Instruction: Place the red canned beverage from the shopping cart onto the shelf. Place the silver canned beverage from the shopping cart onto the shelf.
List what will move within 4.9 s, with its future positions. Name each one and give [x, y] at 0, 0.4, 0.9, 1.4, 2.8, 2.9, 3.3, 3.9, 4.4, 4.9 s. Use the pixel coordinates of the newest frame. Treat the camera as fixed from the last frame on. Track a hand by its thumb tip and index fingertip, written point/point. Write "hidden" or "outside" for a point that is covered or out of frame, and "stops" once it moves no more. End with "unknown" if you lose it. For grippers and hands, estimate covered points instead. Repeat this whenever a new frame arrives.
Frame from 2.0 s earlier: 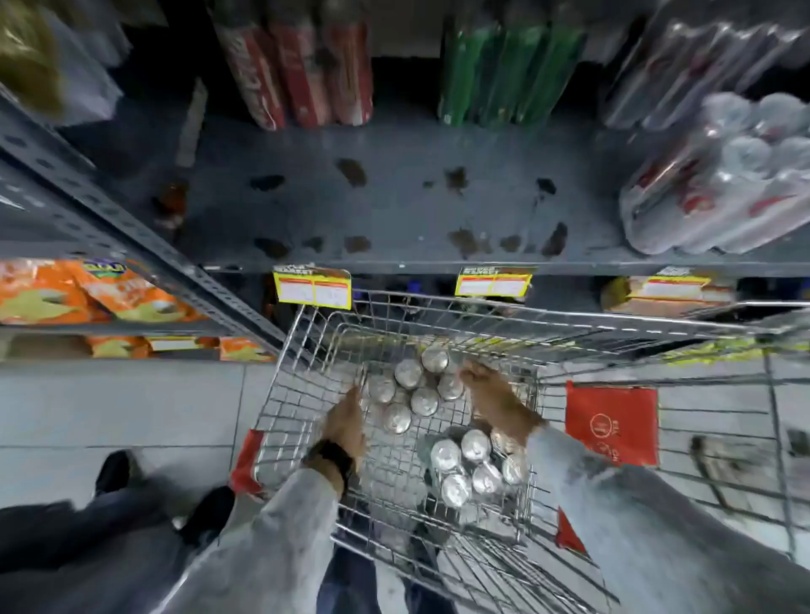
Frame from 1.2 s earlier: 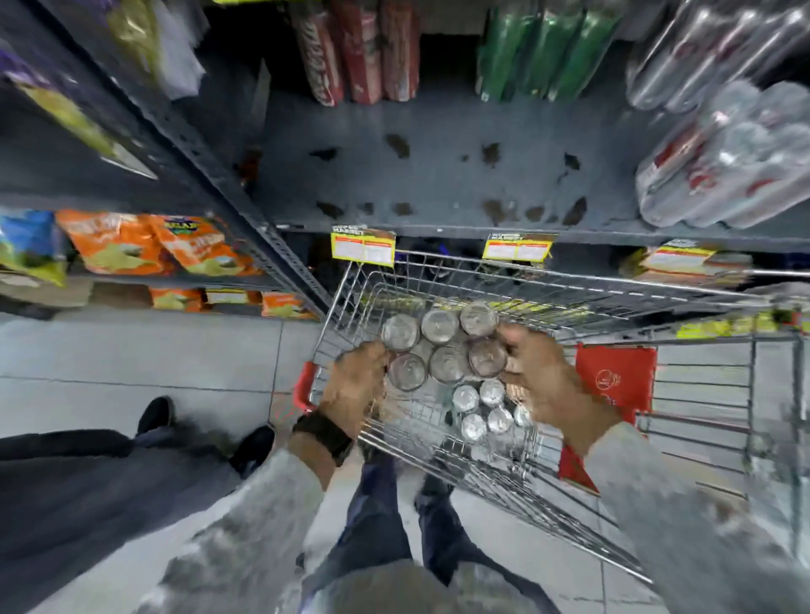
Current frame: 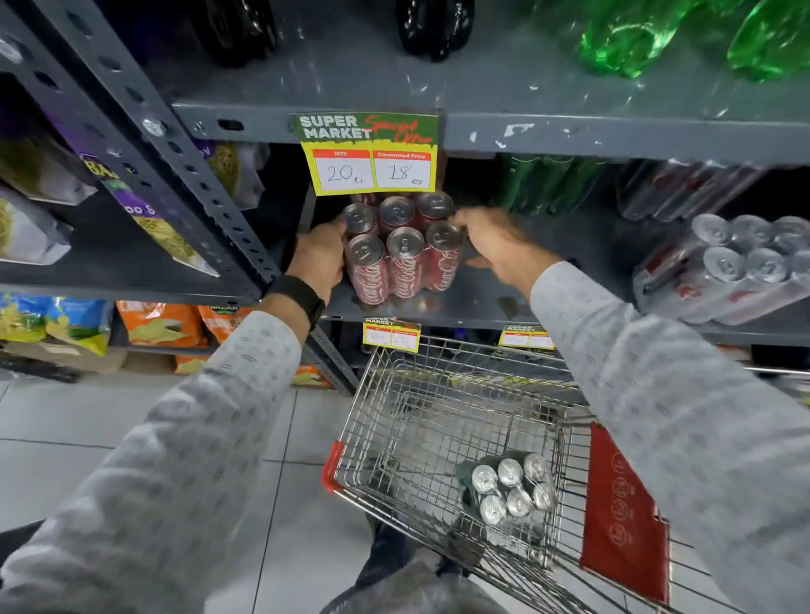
six-pack of red Coca-Cola cans: [401, 247] [374, 247] stops
six-pack of green cans with silver tops: [513, 487] [513, 487] [519, 486] [537, 477] [570, 261] stops
left hand: [350, 212]/[360, 232] [442, 418]/[447, 415] [478, 453]/[476, 471] [483, 442]/[503, 458] [527, 263]/[517, 261] [533, 262]/[528, 262] [531, 254]/[532, 260] stops
right hand: [455, 218]/[449, 218] [556, 399]/[541, 395] [551, 462]/[542, 470] [587, 474]/[569, 467] [628, 223]/[606, 232] [624, 236]/[604, 237] [620, 246]/[599, 248] [623, 257]/[604, 257] stops

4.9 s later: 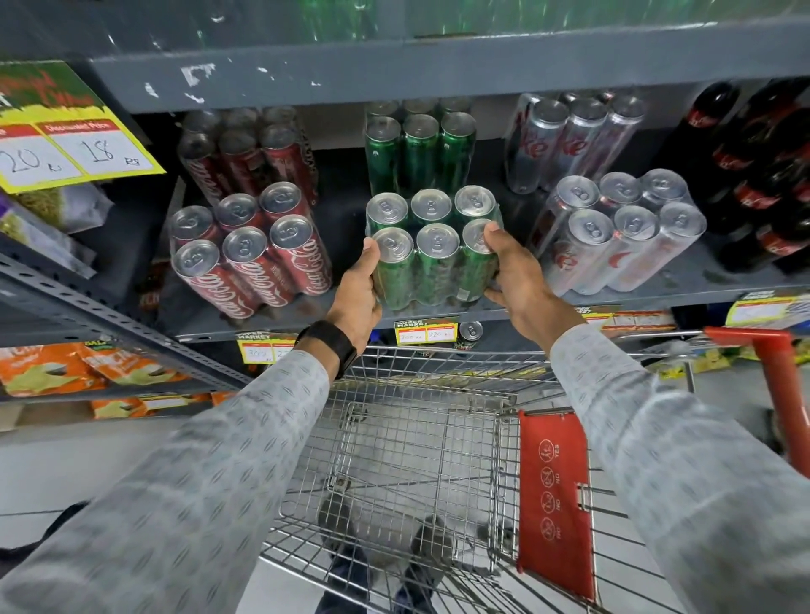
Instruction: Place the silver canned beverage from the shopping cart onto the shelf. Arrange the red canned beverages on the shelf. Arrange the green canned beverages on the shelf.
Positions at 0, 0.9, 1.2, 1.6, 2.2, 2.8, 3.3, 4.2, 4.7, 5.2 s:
six-pack of red Coca-Cola cans: [249, 251] [249, 251] [263, 246] [260, 255] [255, 262] [250, 263] [244, 262] [236, 264] stops
left hand: [378, 242]/[396, 251] [180, 312]/[180, 307] [160, 247]/[192, 257] [158, 253]/[201, 258] [156, 262]/[198, 263] [153, 260]/[196, 263] [152, 259]/[190, 262] [152, 259]/[187, 262] [329, 321]/[339, 312] [381, 247]/[386, 248]
right hand: [490, 229]/[472, 233] [303, 261]/[335, 245] [285, 215]/[315, 212] [271, 246]/[285, 239] [273, 257]/[283, 247] [269, 253]/[281, 244] [268, 250]/[283, 241] [261, 252]/[282, 239] [483, 299]/[473, 291] [494, 235]/[473, 242]

